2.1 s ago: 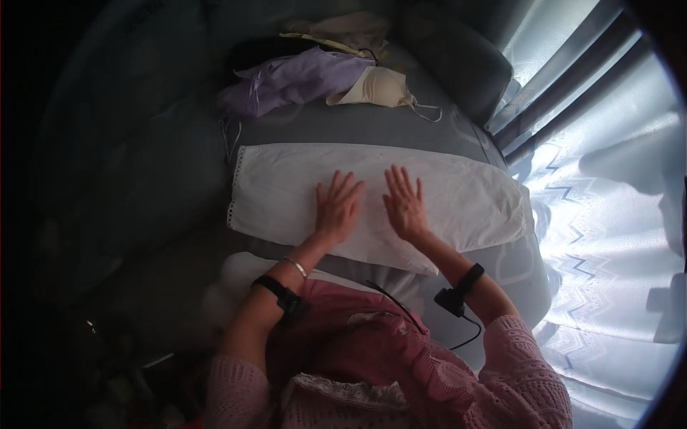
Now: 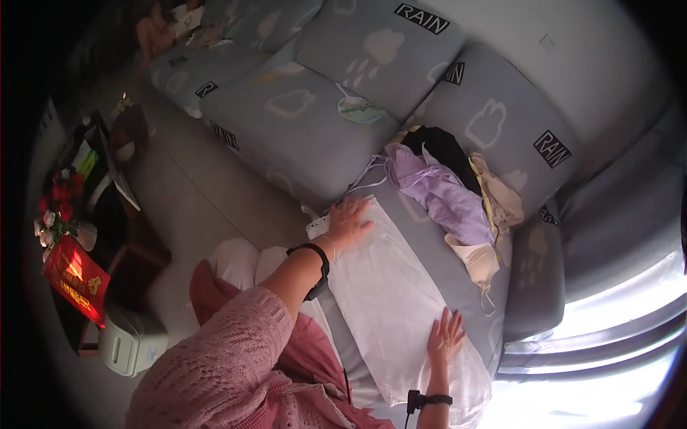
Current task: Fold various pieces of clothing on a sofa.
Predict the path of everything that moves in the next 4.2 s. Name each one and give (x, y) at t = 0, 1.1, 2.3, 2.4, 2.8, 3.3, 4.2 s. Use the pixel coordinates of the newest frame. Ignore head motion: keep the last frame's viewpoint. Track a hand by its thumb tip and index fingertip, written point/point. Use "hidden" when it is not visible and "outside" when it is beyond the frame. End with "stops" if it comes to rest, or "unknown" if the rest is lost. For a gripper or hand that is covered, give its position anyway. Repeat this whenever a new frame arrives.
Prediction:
white lace-hem pants: (392, 306) (390, 305) (388, 329) (389, 328) (389, 323) (386, 323) (400, 313)
left hand: (374, 225)/(370, 202) (317, 230)/(314, 228) (304, 210)/(301, 209) (304, 208)/(301, 207) (306, 207)/(304, 207) (306, 210)/(304, 209) (316, 223)/(311, 223)
right hand: (438, 324)/(450, 311) (377, 204)/(381, 203) (394, 361)/(416, 351) (425, 391)/(446, 388) (398, 363)/(412, 348) (436, 319)/(449, 306) (376, 273)/(398, 258)

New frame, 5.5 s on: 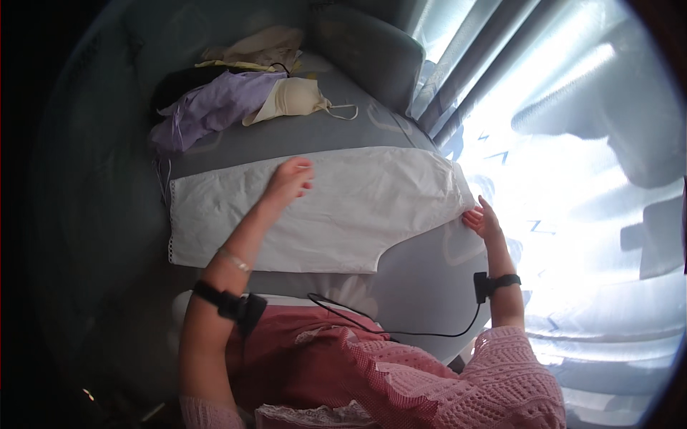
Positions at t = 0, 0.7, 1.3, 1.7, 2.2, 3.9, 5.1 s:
white lace-hem pants: (327, 209) (330, 196) (307, 199) (284, 215) (278, 211) (278, 208) (267, 223)
left hand: (310, 174)/(309, 167) (384, 188)/(381, 157) (392, 237)/(402, 184) (384, 272)/(384, 242) (330, 234)/(330, 225) (173, 246)/(175, 252) (189, 218)/(186, 217)
right hand: (480, 195)/(472, 205) (462, 198)/(460, 198) (471, 193)/(462, 187) (402, 178)/(395, 159) (354, 207)/(350, 191) (323, 235)/(310, 206) (339, 161)/(337, 155)

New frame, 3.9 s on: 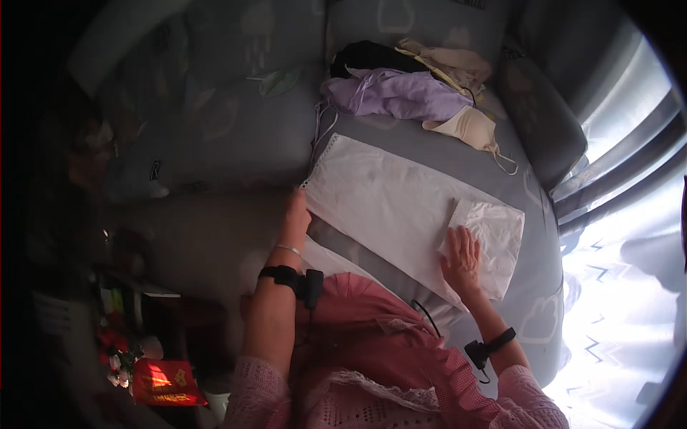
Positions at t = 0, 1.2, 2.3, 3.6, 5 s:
white lace-hem pants: (413, 212) (418, 223) (397, 202) (438, 222) (440, 220)
left hand: (304, 187)/(301, 192) (338, 174)/(334, 171) (316, 173)/(321, 174) (352, 200)/(346, 186) (361, 183)/(356, 193)
right hand: (446, 258)/(453, 229) (504, 209)/(500, 202) (345, 206)/(351, 176) (508, 211)/(514, 211) (447, 262)/(470, 240)

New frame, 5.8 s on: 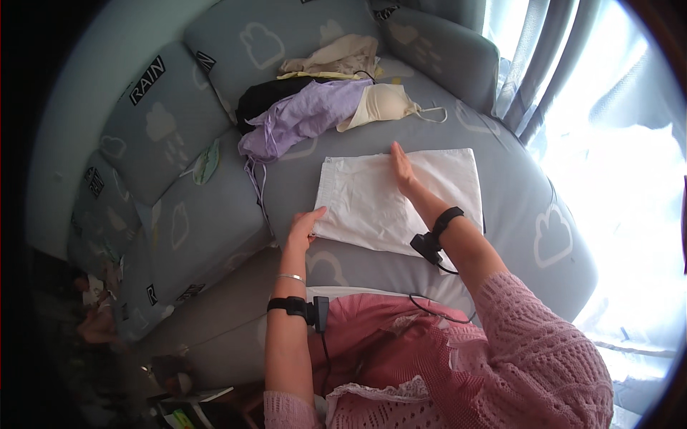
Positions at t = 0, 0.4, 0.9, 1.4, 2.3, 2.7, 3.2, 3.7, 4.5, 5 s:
white lace-hem pants: (397, 202) (399, 203) (439, 207) (445, 206) (440, 209) (440, 209) (442, 209) (519, 206) (486, 200) (486, 200)
left hand: (325, 209)/(320, 215) (325, 205)/(326, 204) (423, 188)/(416, 160) (430, 245)/(432, 218) (417, 247)/(439, 236) (417, 259)/(439, 248) (331, 249)/(332, 236) (318, 257)/(314, 247) (331, 271)/(318, 247) (336, 271)/(322, 246)
right hand: (396, 143)/(396, 143) (400, 206)/(406, 195) (461, 205)/(449, 214) (487, 196)/(488, 203) (461, 195)/(466, 168) unknown

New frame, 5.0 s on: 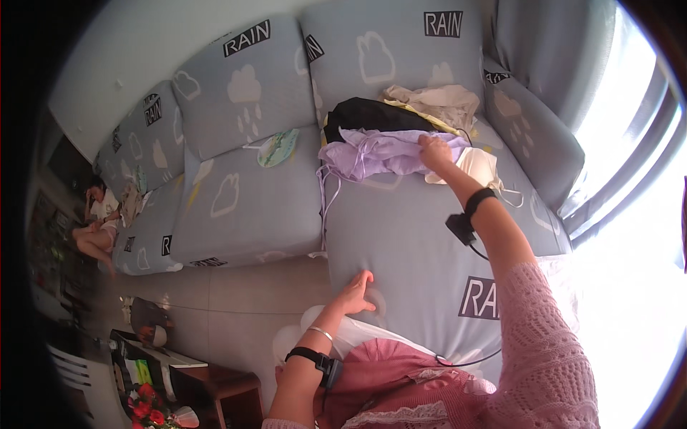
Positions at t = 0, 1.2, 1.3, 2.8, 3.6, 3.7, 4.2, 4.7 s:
lavender strappy top: (386, 153) (403, 253) (403, 253) (403, 253) (403, 253) (403, 253) (403, 253) (391, 260)
bunch of grey and purple underwear: hidden (444, 160) (445, 161) (446, 182) (458, 203) (490, 192) (525, 188) (525, 188)
left hand: (374, 308)/(370, 281) (380, 311)/(368, 276) (380, 311)/(367, 276) (381, 314)/(371, 285) (381, 313)/(370, 278) (380, 313)/(371, 277) (378, 305)/(368, 275) (393, 275)/(393, 262)
right hand: (424, 150)/(423, 142) (457, 194)/(456, 179) (458, 199)/(456, 186) (442, 153)/(444, 149) (496, 204)/(488, 199) (524, 162)/(516, 159) (489, 222)/(494, 195) (445, 315)/(434, 302)

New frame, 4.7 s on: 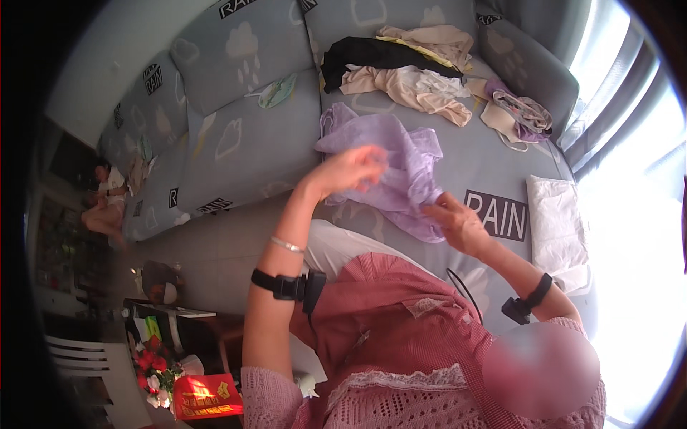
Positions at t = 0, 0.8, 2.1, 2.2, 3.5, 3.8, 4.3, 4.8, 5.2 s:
lavender strappy top: (386, 172) (384, 183) (430, 184) (431, 186) (456, 208) (454, 198) (432, 185) (452, 151) (391, 176)
left hand: (384, 173)/(385, 165) (410, 161)/(409, 160) (416, 189)/(428, 178) (414, 186)/(424, 174) (441, 212)/(449, 196) (412, 185)/(428, 175) (409, 180)/(420, 169) (367, 157)/(380, 144) (323, 94)/(344, 97)
right hand: (442, 224)/(430, 209) (434, 237)/(436, 227) (474, 143)/(445, 157) (472, 150)/(446, 162) (486, 172)/(453, 162) (494, 185)/(465, 163) (463, 177)/(441, 172) (517, 159)/(465, 153) (480, 219)/(462, 199)

